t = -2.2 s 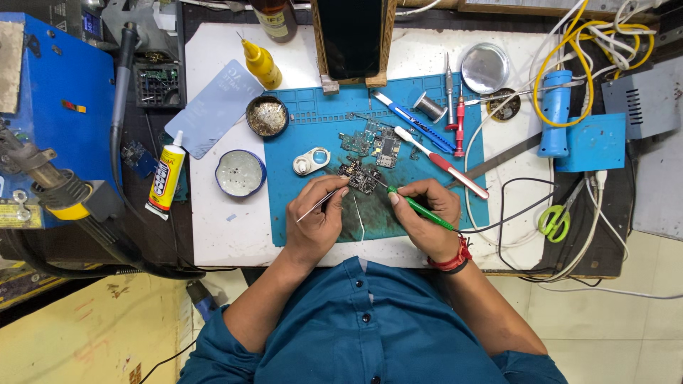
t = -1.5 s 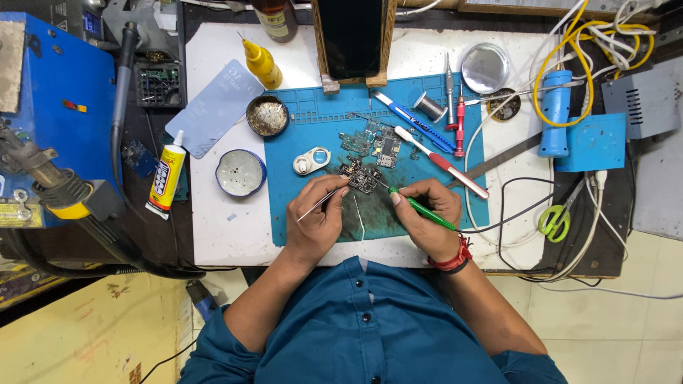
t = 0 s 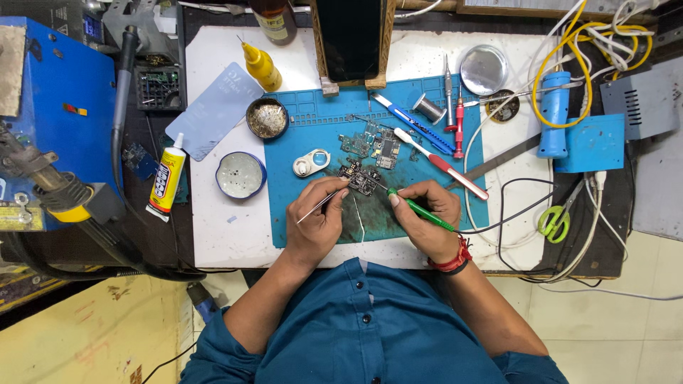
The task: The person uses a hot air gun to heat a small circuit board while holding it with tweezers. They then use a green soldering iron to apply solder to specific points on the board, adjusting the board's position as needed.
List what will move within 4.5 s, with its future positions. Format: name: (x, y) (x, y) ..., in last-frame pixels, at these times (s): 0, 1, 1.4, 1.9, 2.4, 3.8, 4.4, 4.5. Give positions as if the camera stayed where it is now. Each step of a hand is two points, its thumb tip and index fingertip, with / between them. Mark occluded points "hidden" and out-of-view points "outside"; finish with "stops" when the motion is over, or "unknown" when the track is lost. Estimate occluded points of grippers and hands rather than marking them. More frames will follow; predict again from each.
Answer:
green soldering iron: (415, 208) (393, 216) (388, 233) (395, 234) (393, 227) (423, 209) (417, 211) (416, 211)
metal tweezers: (320, 204) (309, 204) (306, 200) (308, 206) (306, 208) (311, 204) stops
small black circuit board: (360, 177) (359, 186) (354, 205) (356, 214) (350, 201) (351, 183) stops
left hand: (345, 190)/(345, 181) (337, 193)/(336, 182) (335, 196)/(334, 186) (335, 200)/(332, 191) (331, 199)/(330, 188) (338, 192)/(337, 187) stops
right hand: (395, 199)/(402, 196) (379, 210)/(377, 189) (372, 229)/(377, 208) (376, 234)/(380, 213) (372, 228)/(379, 200) (406, 196)/(399, 184) (397, 204)/(403, 201) (395, 204)/(403, 201)

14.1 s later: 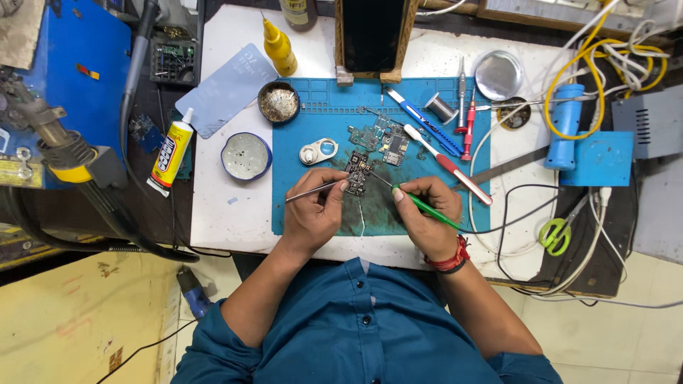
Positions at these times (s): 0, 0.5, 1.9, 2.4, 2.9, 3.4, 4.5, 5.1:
green soldering iron: (418, 203) (422, 204) (386, 184) (398, 192) (422, 202) (423, 209) stops
metal tweezers: (316, 189) (309, 193) (296, 199) (304, 196) (315, 201) (319, 202) stops
left hand: (344, 181)/(343, 175) (338, 186)/(336, 180) (321, 190)/(319, 181) (332, 191)/(330, 182) (341, 192)/(339, 187) stops
right hand: (399, 193)/(404, 190) (403, 194)/(407, 186) (373, 193)/(364, 166) (372, 193)/(377, 164) (409, 196)/(410, 188) (401, 206)/(410, 203) stops

